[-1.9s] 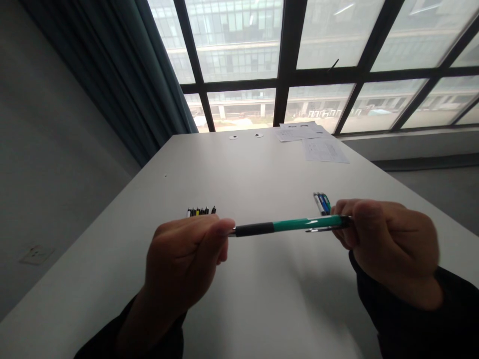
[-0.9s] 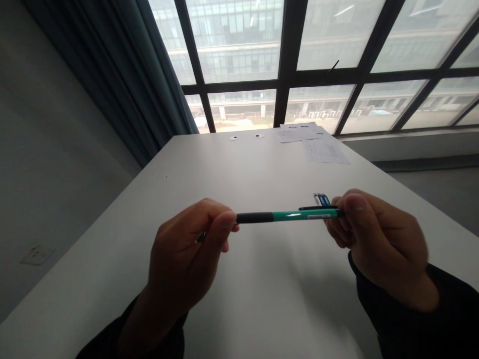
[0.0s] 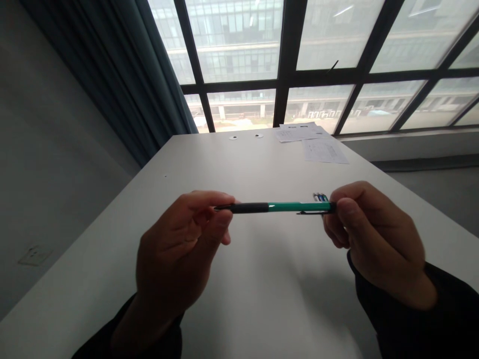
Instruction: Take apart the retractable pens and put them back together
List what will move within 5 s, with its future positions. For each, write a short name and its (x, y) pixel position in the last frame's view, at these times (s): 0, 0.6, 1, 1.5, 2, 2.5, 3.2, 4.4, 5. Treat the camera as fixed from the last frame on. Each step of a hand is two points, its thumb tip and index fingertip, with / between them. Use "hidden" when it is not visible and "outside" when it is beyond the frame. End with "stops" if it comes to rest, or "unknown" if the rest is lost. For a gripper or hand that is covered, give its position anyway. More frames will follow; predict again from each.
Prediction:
green retractable pen with black grip: (275, 207) (273, 204) (270, 204) (262, 231) (247, 233) (259, 229) (271, 229) (277, 232) (278, 237)
silver pen tip cone: (221, 208) (222, 208) (219, 207) (307, 213) (297, 227) (297, 227) (296, 226) (292, 230) (293, 231)
left hand: (228, 210)/(232, 202) (230, 212)/(232, 202) (226, 210)/(226, 201) (273, 236)/(285, 221) (270, 238)/(275, 222) (276, 236)/(279, 222) (276, 236)/(275, 225) (276, 239)/(277, 234) (276, 241)/(272, 242)
right hand: (338, 205)/(329, 212) (332, 207)/(328, 202) (326, 207)/(326, 204) (290, 260)/(284, 249) (300, 228)/(302, 249) (297, 231)/(295, 242) (300, 228)/(296, 229) (293, 236)/(293, 231) (303, 240)/(297, 248)

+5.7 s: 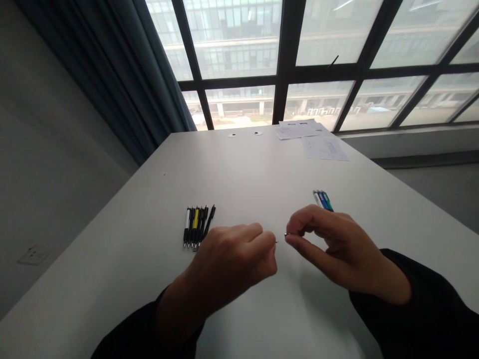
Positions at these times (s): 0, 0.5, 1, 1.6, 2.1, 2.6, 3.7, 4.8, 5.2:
silver pen tip cone: (287, 235) (294, 242) hidden hidden (295, 243) stops
small metal pen spring: hidden hidden hidden hidden (307, 231) hidden (304, 248) stops
thin black ink refill: (277, 241) (271, 236) (271, 237) (283, 244) (284, 232) (287, 236) (288, 235) (318, 256) (319, 257)
left hand: (264, 242)/(261, 255) (263, 239)/(260, 248) (263, 239)/(259, 249) (285, 251)/(265, 254) (270, 237)/(259, 251) (274, 240)/(265, 251) (277, 240)/(266, 252) (275, 240)/(287, 234) (277, 243)/(284, 235)
right hand: (294, 241)/(294, 238) (298, 246)/(297, 250) (290, 243)/(292, 239) (292, 251)/(288, 247) (302, 225)/(307, 231) (305, 244)/(313, 254) (297, 238)/(305, 244) (307, 240)/(320, 250) (304, 242)/(320, 250)

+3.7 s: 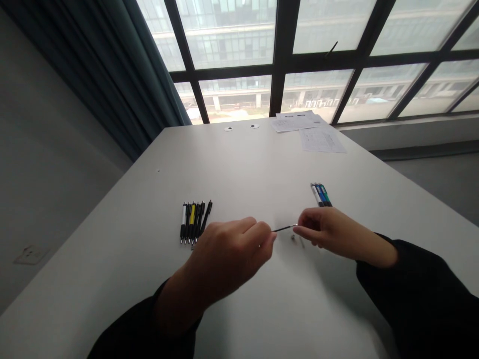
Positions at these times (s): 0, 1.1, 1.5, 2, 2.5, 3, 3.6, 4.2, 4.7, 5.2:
green retractable pen with black grip: hidden (269, 229) (263, 236) (273, 263) (272, 260) (274, 261) stops
thin black ink refill: (283, 229) (315, 249) stops
left hand: (270, 236)/(258, 248) (268, 235)/(282, 229) (270, 238)/(279, 229) (283, 238)/(278, 236) (278, 232)/(274, 228) (278, 232)/(275, 230) (263, 213)/(259, 224) (265, 216)/(260, 226) (266, 218)/(261, 228) (279, 237)/(268, 241)
right hand: (293, 232)/(301, 237) (303, 233)/(316, 243) (300, 235)/(317, 243) (303, 222)/(322, 239) (297, 223)/(316, 239) (295, 221)/(317, 239) (300, 220)/(320, 238) (307, 216)/(323, 232) stops

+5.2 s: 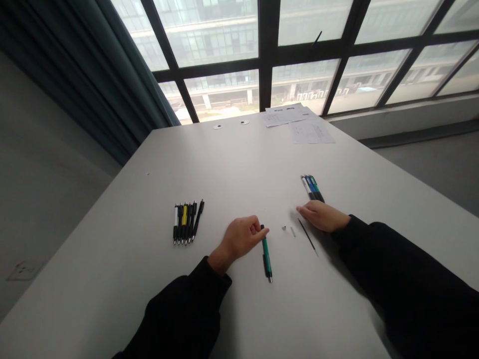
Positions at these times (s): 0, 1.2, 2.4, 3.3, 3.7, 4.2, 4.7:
green retractable pen with black grip: (266, 253) (275, 216) (300, 246) (302, 246) (299, 242) (289, 233) (273, 221)
thin black ink refill: (308, 236) (311, 227) (377, 228) (312, 244) (306, 237) (299, 230) hidden
left hand: (268, 230)/(258, 235) (270, 220)/(275, 219) (300, 255)/(311, 255) (303, 253)/(313, 250) (299, 252)/(304, 237) (290, 240)/(295, 230) (275, 228)/(284, 220)
right hand: (296, 208)/(312, 221) (314, 229)/(318, 231) (378, 236)/(387, 228) (324, 251)/(323, 256) (320, 238)/(317, 245) (315, 236)/(307, 223) (296, 229)/(303, 232)

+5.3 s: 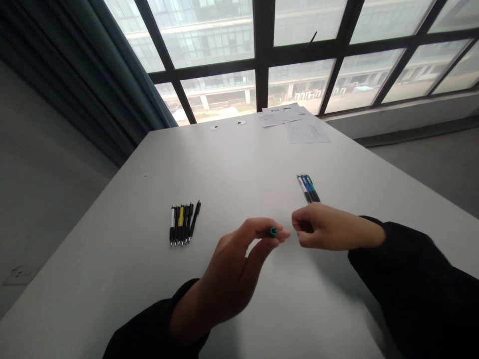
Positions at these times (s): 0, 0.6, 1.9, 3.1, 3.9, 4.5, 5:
green retractable pen with black grip: (269, 233) (289, 248) (281, 250) (272, 244) (281, 232) (283, 232) (278, 232)
silver pen tip cone: (280, 225) (280, 225) hidden (298, 224) (294, 223) (292, 228) (292, 229)
small metal pen spring: (293, 231) (309, 236) hidden hidden hidden hidden hidden
left hand: (272, 241)/(280, 232) (288, 255)/(300, 257) (281, 246)/(286, 209) (283, 246)/(290, 232) (275, 244)/(291, 225) (276, 242)/(288, 232) (265, 244)/(282, 234)
right hand: (303, 239)/(307, 240) (308, 244)/(315, 248) (288, 228)/(287, 236) (306, 232)/(297, 224) (304, 231)/(296, 228) (296, 230)/(290, 226) (287, 248)/(292, 238)

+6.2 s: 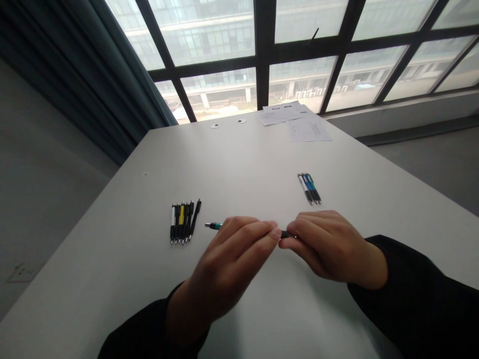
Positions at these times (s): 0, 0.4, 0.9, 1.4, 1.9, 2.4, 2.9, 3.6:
green retractable pen with black grip: (251, 230) (244, 223) (257, 232) (254, 242) (255, 244) (251, 225) (253, 215) (281, 187)
left hand: (267, 249)/(284, 237) (268, 255)/(281, 250) (260, 254)/(242, 185) (259, 263)/(246, 202) (260, 263)/(249, 208) (261, 238)/(239, 186) (255, 211)/(241, 195) (257, 209)/(252, 208)
right hand: (283, 243)/(295, 247) (279, 243)/(292, 263) (259, 280)/(262, 298) (259, 283)/(254, 297) (260, 284)/(255, 298) (256, 261)/(269, 271) (262, 235)/(270, 242) (289, 203)/(293, 209)

